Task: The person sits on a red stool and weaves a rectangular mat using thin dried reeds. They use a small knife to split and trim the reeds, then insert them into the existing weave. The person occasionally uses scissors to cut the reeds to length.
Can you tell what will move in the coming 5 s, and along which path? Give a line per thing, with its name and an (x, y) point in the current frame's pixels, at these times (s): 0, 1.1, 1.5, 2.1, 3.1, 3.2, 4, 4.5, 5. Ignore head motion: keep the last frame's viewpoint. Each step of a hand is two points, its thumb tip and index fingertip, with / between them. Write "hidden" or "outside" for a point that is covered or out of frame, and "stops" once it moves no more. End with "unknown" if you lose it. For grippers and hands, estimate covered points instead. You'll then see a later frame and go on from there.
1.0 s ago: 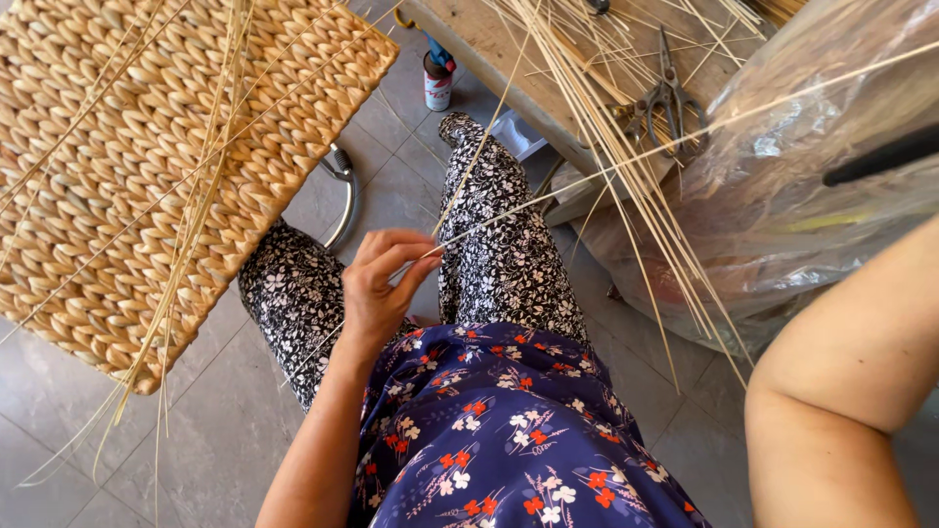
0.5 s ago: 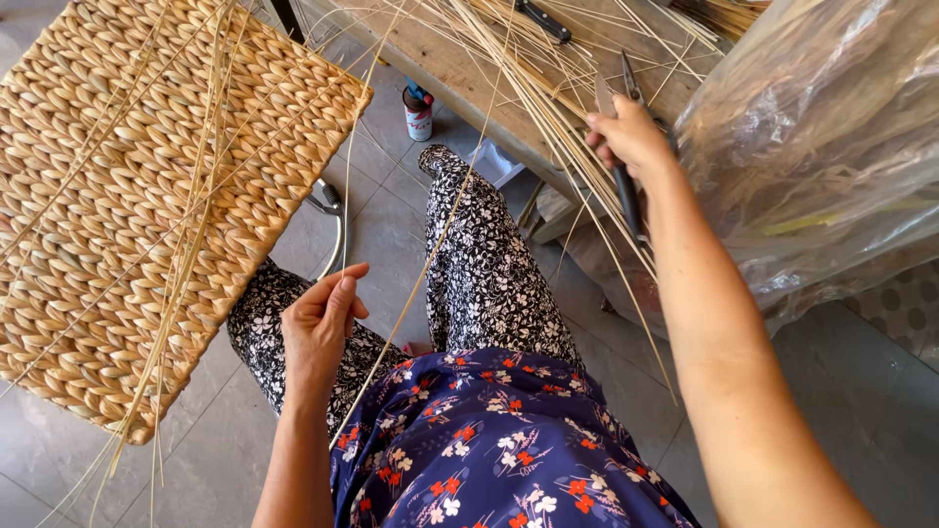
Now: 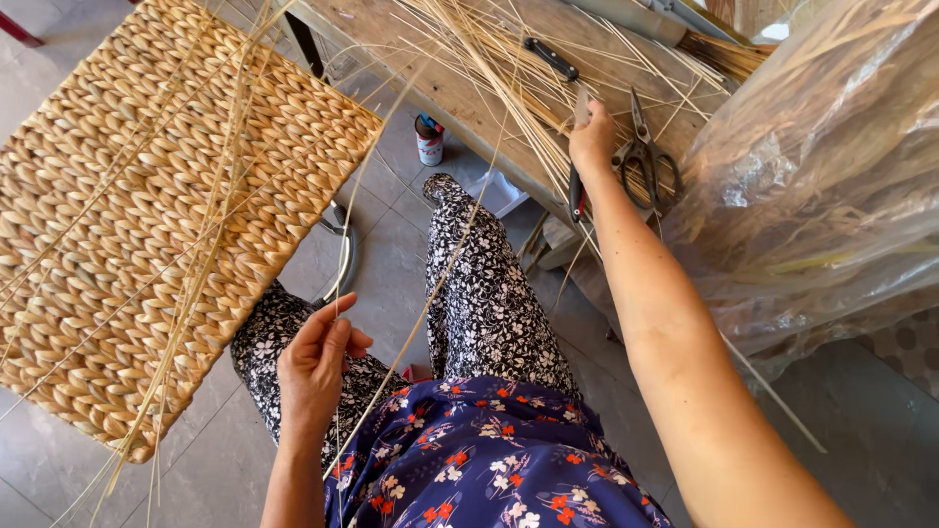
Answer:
metal scissors with dark loop handles: (644, 150) (685, 155) (572, 268) (475, 249) (467, 275) (474, 262) (460, 120) (442, 105) (485, 110)
thin split reed strip: (349, 213) (244, 233) (315, 263) (370, 308) (446, 257) (454, 243) (353, 212) (359, 177) (381, 187)
left hand: (342, 321)/(351, 299) (239, 310)/(261, 279) (272, 376)/(296, 345) (292, 429)/(318, 404) (428, 301)/(420, 269) (430, 326)/(423, 295) (372, 277)/(378, 268) (376, 271)/(383, 263) (381, 272)/(386, 264)
right hand: (579, 114)/(590, 93) (688, 162)/(687, 159) (590, 251)/(547, 232) (492, 264)/(464, 256) (436, 298)/(431, 284) (449, 288)/(449, 263) (440, 142)/(459, 118) (428, 119)/(445, 108) (450, 134)/(467, 104)

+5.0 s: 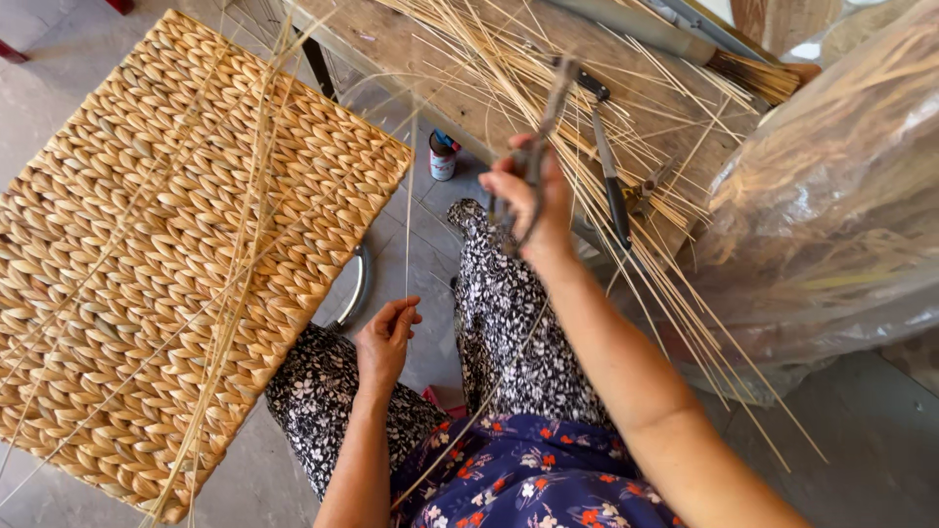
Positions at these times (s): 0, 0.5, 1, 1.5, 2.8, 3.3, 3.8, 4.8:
long knife with black handle: (610, 176) (610, 176) (610, 176) (610, 176) (615, 169) (656, 181) (570, 287) (478, 385)
metal scissors with dark loop handles: (536, 154) (725, 424) (660, 460) (669, 365) (670, 191) stops
thin split reed strip: (409, 220) (436, 246) hidden hidden hidden hidden hidden hidden
long thicker dried reed: (534, 326) (534, 326) (534, 326) (534, 326) (346, 376) (280, 443) (312, 468) (490, 435)
left hand: (411, 310)/(415, 300) (416, 322)/(417, 317) (415, 325)/(414, 311) (434, 244)/(421, 230) (362, 425)/(371, 404) (344, 455)/(349, 432) (375, 447)/(375, 428) (392, 481)/(391, 471)
right hand: (495, 177)/(511, 143) (683, 400)/(686, 368) (657, 459)/(653, 448) (636, 354)/(645, 320) (614, 180)/(624, 169) (636, 187)/(645, 164) (565, 311)/(549, 299) (476, 407)/(440, 370)

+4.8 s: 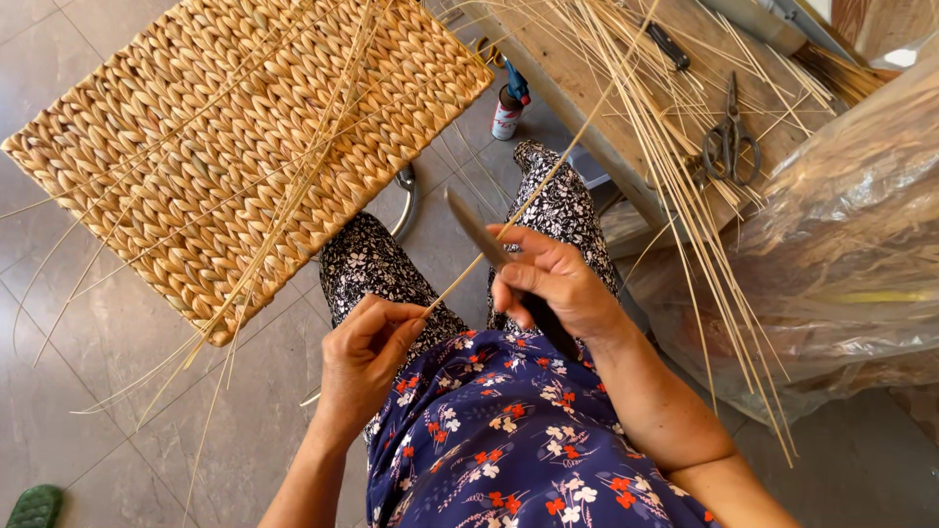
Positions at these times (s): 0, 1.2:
long knife with black handle: (509, 271) (495, 313)
long thicker dried reed: (550, 173) (573, 151)
left hand: (420, 322)/(420, 315) (434, 310)/(436, 301)
right hand: (508, 271)/(483, 238) (494, 307)/(463, 266)

